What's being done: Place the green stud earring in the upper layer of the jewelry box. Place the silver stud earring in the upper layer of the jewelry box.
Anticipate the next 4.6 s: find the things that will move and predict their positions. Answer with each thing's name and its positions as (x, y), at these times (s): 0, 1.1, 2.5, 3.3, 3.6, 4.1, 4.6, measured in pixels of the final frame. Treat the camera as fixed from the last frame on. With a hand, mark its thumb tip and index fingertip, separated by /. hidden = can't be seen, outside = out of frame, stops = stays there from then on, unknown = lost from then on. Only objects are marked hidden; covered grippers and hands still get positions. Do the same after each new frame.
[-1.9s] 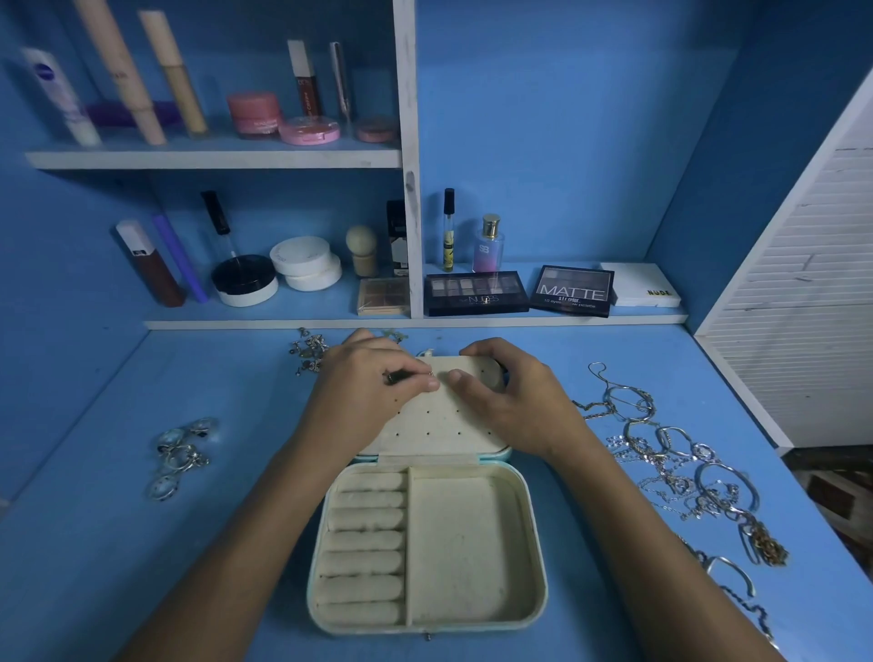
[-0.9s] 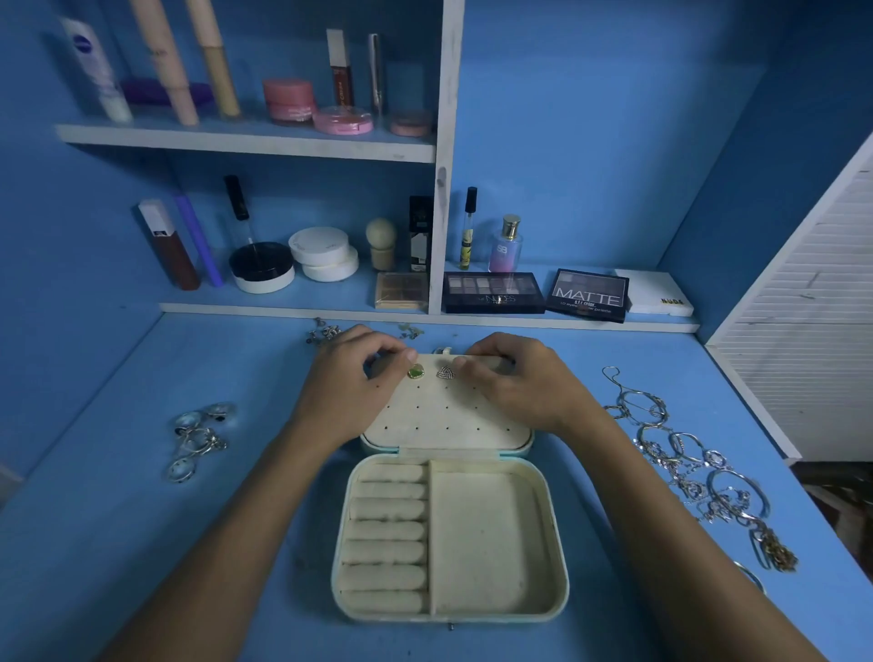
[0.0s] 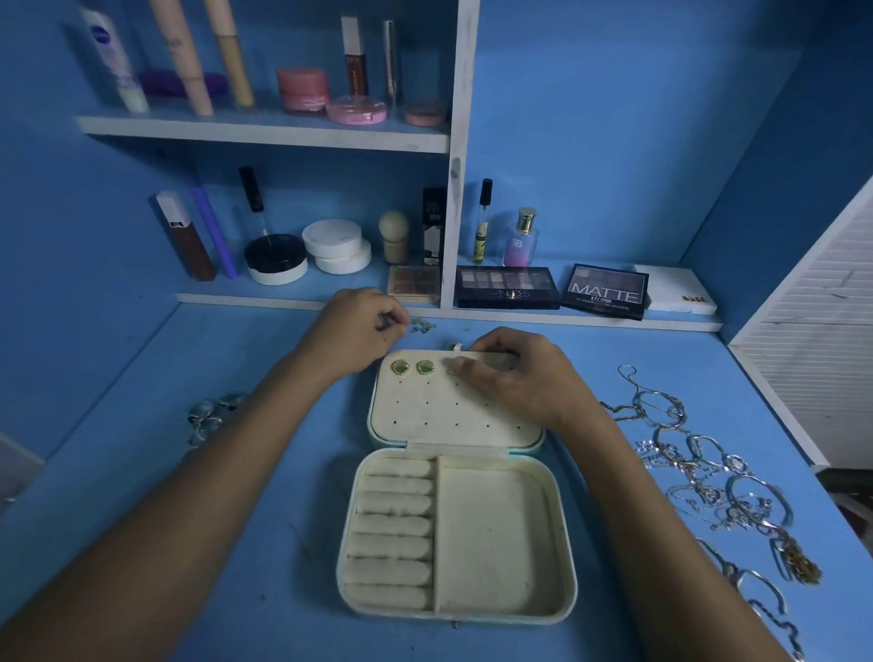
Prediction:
cream perforated jewelry box flap: (456, 400) (456, 393) (457, 470) stops
left hand: (400, 327)/(406, 325) (390, 319)/(397, 313) (422, 411)/(430, 407) (453, 450)/(467, 445) (484, 474)/(482, 461) (479, 475)/(480, 475) (484, 481)/(484, 478)
right hand: (453, 356)/(472, 358) (454, 352)/(474, 344) (486, 472)/(496, 472) (484, 476)/(501, 471) stops

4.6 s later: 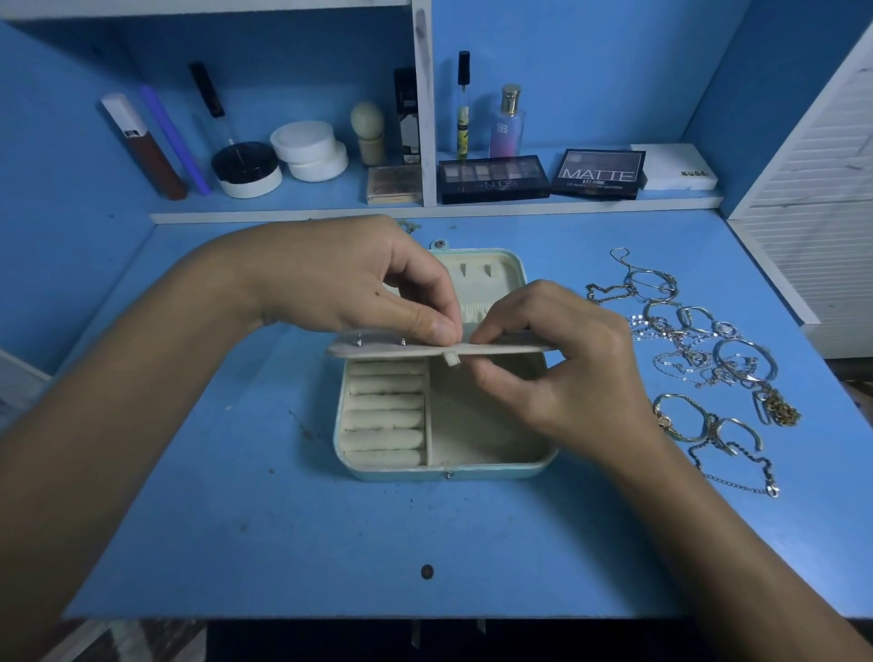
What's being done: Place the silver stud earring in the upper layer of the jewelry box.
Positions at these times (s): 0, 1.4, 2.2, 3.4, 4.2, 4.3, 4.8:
cream perforated jewelry box flap: (441, 347) (440, 349) (442, 279) (441, 287) stops
left hand: (462, 338)/(465, 341) (443, 346)/(445, 352) (361, 201)/(364, 230) (376, 274)/(376, 258) stops
right hand: (464, 344)/(481, 343) (466, 344)/(483, 344) (446, 268)/(491, 234) (456, 255)/(473, 237) (393, 203)/(383, 196) (379, 200)/(371, 196) (318, 222)/(312, 221)

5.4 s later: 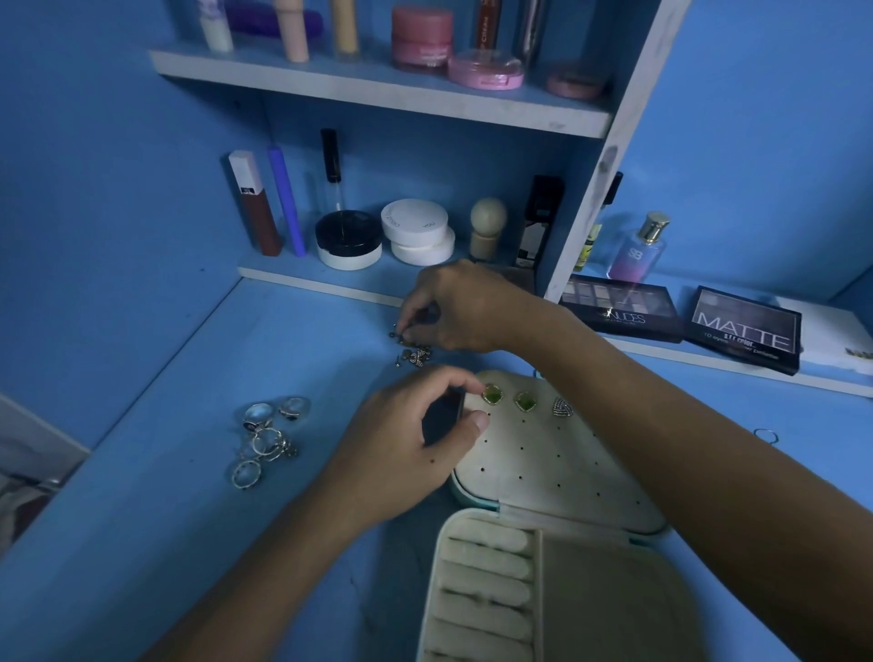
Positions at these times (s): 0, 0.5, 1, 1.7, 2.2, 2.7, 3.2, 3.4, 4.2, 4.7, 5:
cream perforated jewelry box flap: (552, 452) (554, 452) (557, 451) (558, 450) (564, 444) (572, 447) (568, 444) (569, 445) (554, 441) (547, 442) (544, 441)
silver triangular stud earring: hidden (412, 315) (491, 309) (621, 399) (642, 446) (627, 420) (619, 409) (615, 407) (593, 403) (589, 407) hidden
left hand: (480, 414)/(485, 391) (480, 416)/(485, 394) (485, 417)/(485, 394) (482, 418)/(487, 398) (481, 417)/(489, 371) (487, 423)/(504, 361) (486, 425)/(502, 359) (485, 424)/(504, 361) (473, 415)/(488, 365) (481, 372)/(492, 356) (487, 326)/(494, 324)
right hand: (403, 333)/(395, 334) (413, 311)/(408, 313) (500, 312)/(493, 308) (626, 406)/(623, 383) (642, 450)/(654, 446) (632, 427)/(628, 421) (621, 419)/(615, 412) (615, 417)/(609, 409) (607, 395)/(609, 380) (595, 397)/(601, 400) (596, 398)/(600, 400)

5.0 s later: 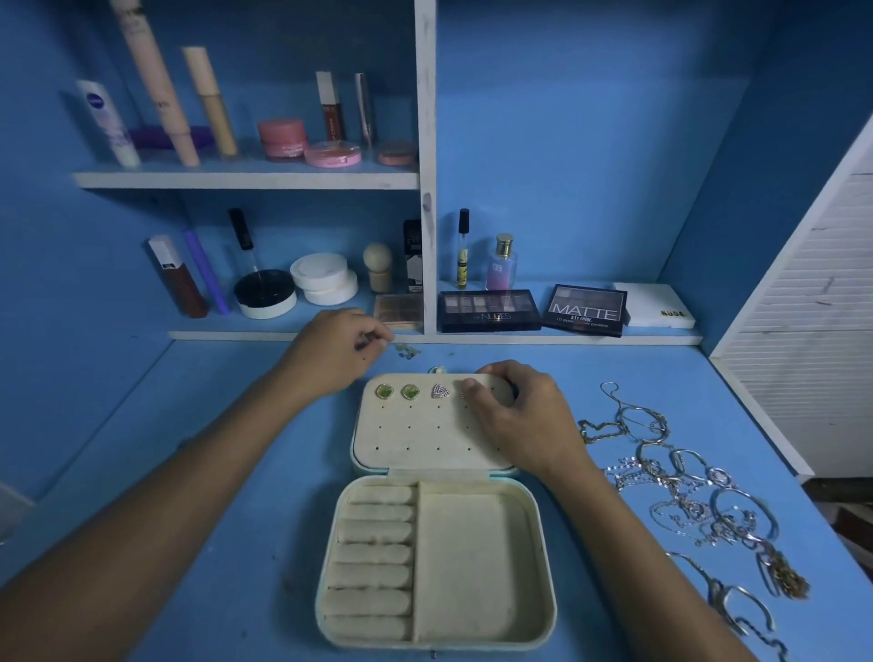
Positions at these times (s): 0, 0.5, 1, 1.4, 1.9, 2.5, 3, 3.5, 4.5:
cream perforated jewelry box flap: (435, 422) (436, 422) (436, 421) (436, 421) (436, 420) (439, 410) (439, 432) (437, 481) (436, 492)
silver triangular stud earring: hidden hidden hidden hidden hidden (471, 377) (477, 417) hidden hidden
left hand: (382, 340)/(389, 339) (385, 346)/(397, 345) (385, 347)/(396, 343) (391, 345)/(392, 350) (383, 349)/(386, 348) (376, 325)/(387, 317) (392, 344)/(399, 334) (427, 402)/(446, 393) (483, 483)/(490, 487)
right hand: (465, 378)/(476, 381) (465, 378)/(477, 379) (465, 377)/(476, 378) (466, 377)/(477, 376) (465, 376)/(478, 373) (471, 374)/(483, 357) (478, 420)/(494, 406) (492, 490)/(503, 478) (490, 502)/(508, 492)

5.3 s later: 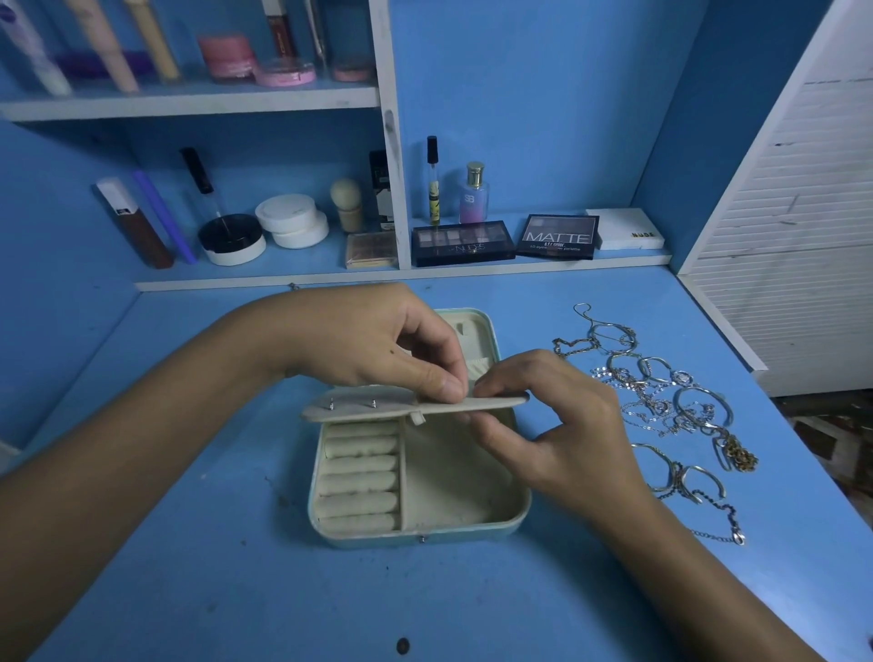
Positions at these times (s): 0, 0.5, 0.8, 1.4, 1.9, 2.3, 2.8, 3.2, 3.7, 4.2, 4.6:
cream perforated jewelry box flap: (415, 404) (413, 405) (413, 405) (413, 408) (417, 377) (412, 341) (413, 332) (416, 343) stops
silver triangular stud earring: hidden hidden hidden hidden hidden (444, 316) (437, 295) (438, 312) stops
left hand: (465, 396)/(468, 399) (466, 396)/(468, 402) (452, 391)/(463, 400) (448, 402)/(459, 409) (413, 324)/(409, 336) (332, 272)/(329, 295) (352, 326)/(344, 278) (353, 342)/(348, 306) (349, 343)/(352, 323) stops
right hand: (469, 407)/(482, 400) (472, 404)/(481, 401) (473, 402)/(482, 398) (474, 404)/(482, 401) (465, 381)/(483, 374) (449, 322)/(479, 302) (443, 298)/(464, 272) (441, 309)/(460, 296) (446, 311)/(461, 303) (409, 266)/(405, 262) (349, 265)/(342, 266)

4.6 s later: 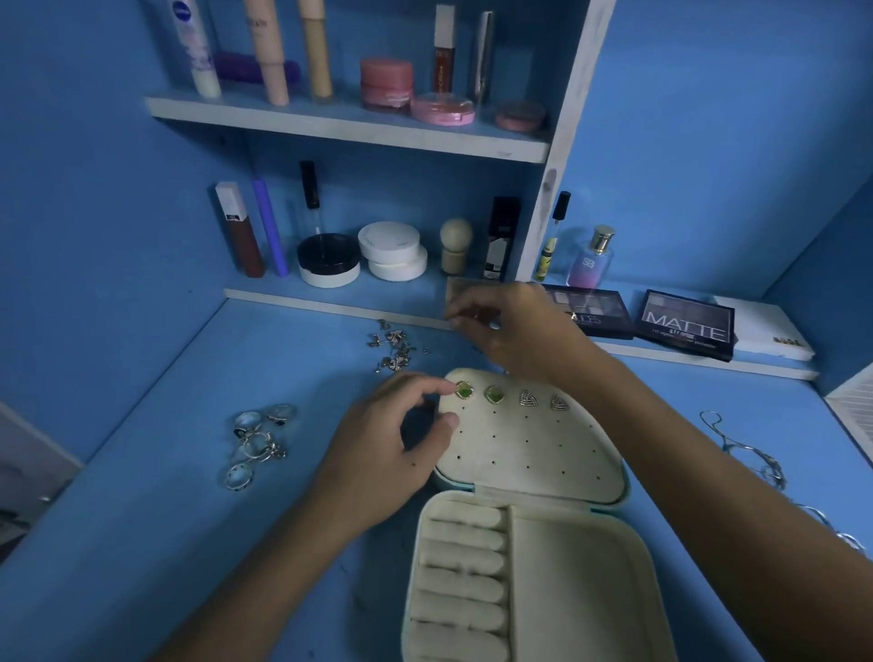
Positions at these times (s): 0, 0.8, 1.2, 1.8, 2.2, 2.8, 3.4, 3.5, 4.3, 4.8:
small silver stud earring: hidden hidden hidden hidden hidden hidden (399, 335) (398, 336) (461, 317) (568, 357)
right hand: (457, 321)/(449, 319) (405, 348)/(395, 347) (404, 333)/(398, 330) (413, 332)/(403, 329) (412, 328)/(399, 328) (401, 327)/(400, 328) (405, 330)/(406, 329) (405, 336)/(403, 333) (459, 332)/(450, 315) (565, 368)/(557, 358)

